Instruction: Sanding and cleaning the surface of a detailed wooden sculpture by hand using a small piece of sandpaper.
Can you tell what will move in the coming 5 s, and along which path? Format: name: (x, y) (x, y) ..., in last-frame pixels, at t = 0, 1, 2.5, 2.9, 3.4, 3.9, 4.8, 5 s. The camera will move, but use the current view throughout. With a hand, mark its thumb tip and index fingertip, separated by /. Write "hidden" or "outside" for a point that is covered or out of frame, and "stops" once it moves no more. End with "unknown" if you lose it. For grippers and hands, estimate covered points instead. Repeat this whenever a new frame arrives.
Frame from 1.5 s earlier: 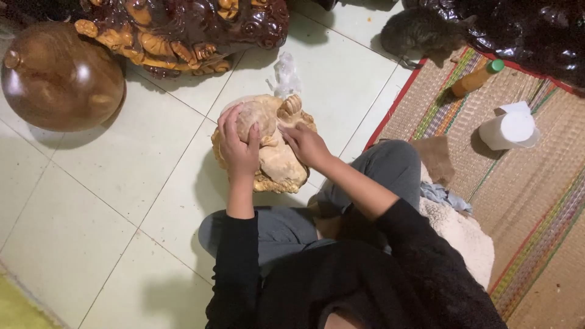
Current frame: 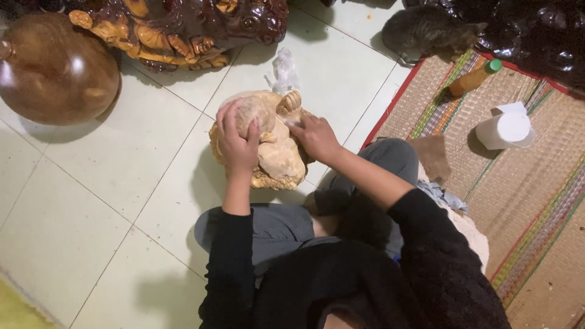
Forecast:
small folded piece of sandpaper: (292, 123) (290, 138) (280, 112) (284, 134) (303, 134) (304, 129) (295, 150) (297, 136)
right hand: (291, 135)/(289, 127) (297, 141)/(290, 138) (276, 125)/(277, 126) (290, 142)/(284, 139) (308, 146)/(302, 140) (309, 143)/(302, 133) (298, 162)/(291, 152) (301, 146)/(295, 139)

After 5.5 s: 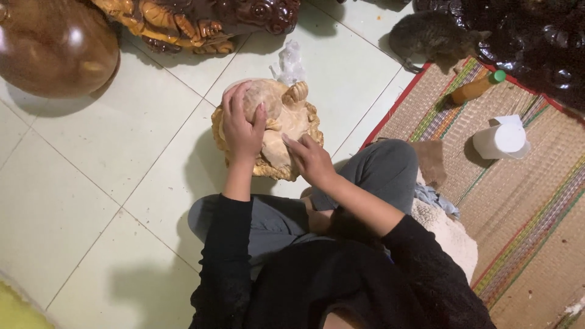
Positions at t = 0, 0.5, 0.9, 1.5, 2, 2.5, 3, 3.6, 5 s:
small folded piece of sandpaper: (286, 138) (282, 137) (291, 148) (276, 135) (280, 110) (283, 113) (283, 126) (286, 107) (271, 124)
left hand: (262, 103)/(251, 83) (269, 106)/(253, 84) (269, 106)/(254, 84) (259, 105)/(255, 84) (250, 104)/(254, 83) (250, 101)/(252, 82) (248, 103)/(252, 83) (248, 103)/(251, 83) (242, 103)/(249, 89)
right hand: (291, 151)/(283, 139) (290, 151)/(279, 137) (297, 160)/(285, 146) (285, 149)/(271, 136) (281, 126)/(272, 105) (276, 128)/(272, 110) (279, 139)/(272, 117) (278, 121)/(273, 100) (270, 132)/(261, 127)

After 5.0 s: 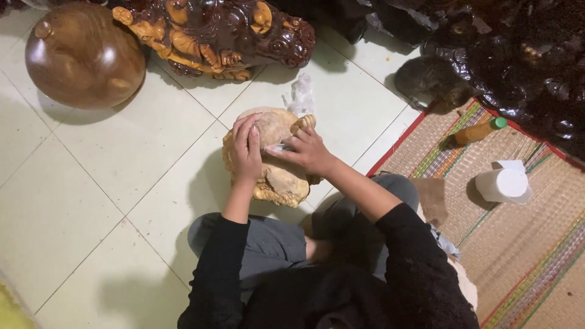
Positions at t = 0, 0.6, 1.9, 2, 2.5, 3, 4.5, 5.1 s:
small folded piece of sandpaper: (279, 148) (281, 143) (279, 112) (281, 119) (283, 140) (274, 167) (250, 162) (259, 170)
left hand: (254, 127)/(262, 115) (250, 129)/(258, 115) (250, 127)/(256, 114) (250, 126)/(256, 113) (252, 125)/(257, 112) (279, 178)/(268, 164) (257, 155)/(253, 157) (267, 164)/(264, 164)
right hand: (277, 156)/(269, 151) (274, 151)/(268, 145) (286, 128)/(276, 107) (286, 140)/(276, 121) (285, 150)/(271, 136) (277, 183)/(277, 174) (290, 174)/(296, 154) (257, 118)/(262, 111)

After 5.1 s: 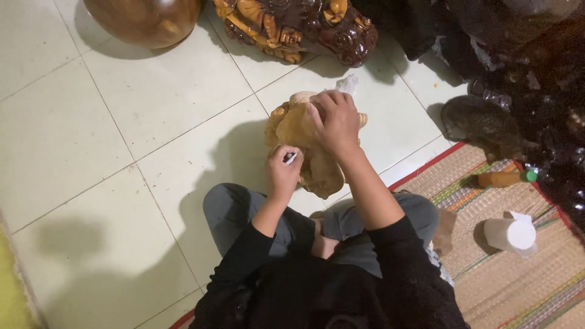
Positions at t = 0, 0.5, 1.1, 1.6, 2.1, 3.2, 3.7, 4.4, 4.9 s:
small folded piece of sandpaper: (291, 158) (287, 144) (286, 149) (286, 137) (280, 137) (287, 151) (284, 148) (283, 152) (284, 156)
left hand: (300, 154)/(297, 154) (294, 144)/(294, 142) (293, 145)/(292, 146) (291, 135)/(291, 132) (290, 133)/(290, 134) (298, 145)/(296, 147) (294, 138)/(291, 142) (294, 141)/(290, 146) (296, 146)/(293, 150)
right hand: (308, 107)/(314, 102) (313, 106)/(312, 106) (316, 108)/(312, 107) (318, 107)/(314, 106) (319, 109)/(316, 107) (326, 108)/(320, 105) stops

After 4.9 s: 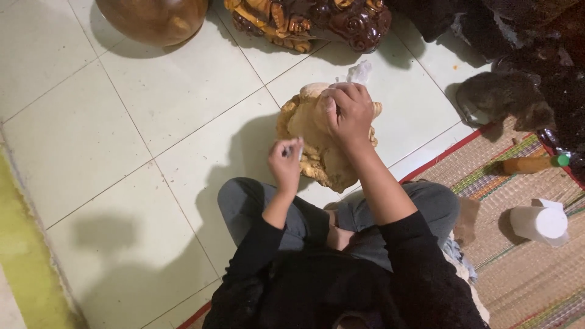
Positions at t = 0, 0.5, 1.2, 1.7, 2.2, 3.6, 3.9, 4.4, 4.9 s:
small folded piece of sandpaper: (288, 151) (294, 159) (293, 103) (297, 112) (297, 128) (282, 149) (307, 156) (320, 152) (307, 139)
left hand: (300, 140)/(297, 144) (306, 150)/(303, 152) (309, 101)/(303, 101) (307, 109)/(305, 108) (308, 120)/(305, 123) (299, 146)/(294, 145) (322, 153)/(321, 152) (334, 152)/(331, 150) (324, 143)/(320, 140)
right hand: (329, 97)/(324, 96) (332, 97)/(325, 96) (331, 97)/(324, 96) (347, 94)/(328, 94) (344, 92)/(328, 93) (346, 96)/(333, 95) stops

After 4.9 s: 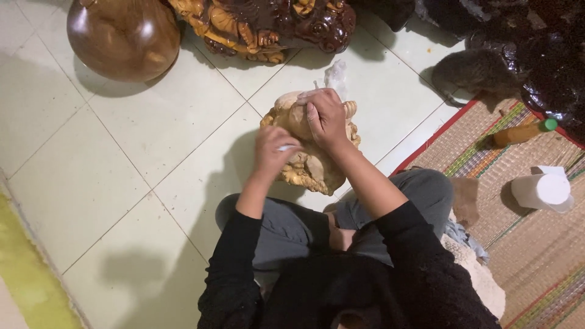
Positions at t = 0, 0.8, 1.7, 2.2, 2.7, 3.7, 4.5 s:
small folded piece of sandpaper: (286, 147) hidden hidden hidden (293, 181) (312, 148) (306, 149)
left hand: (304, 149)/(299, 147) (314, 150)/(314, 146) (316, 152)/(316, 151) (304, 149)/(307, 145) (298, 182)/(290, 178) (282, 106)/(293, 101) (289, 103)/(297, 100)
right hand: (309, 104)/(299, 104) (312, 102)/(302, 102) (312, 106)/(300, 106) (311, 104)/(300, 103) (301, 212)/(300, 184) (333, 161)/(323, 145) (310, 161)/(297, 145)

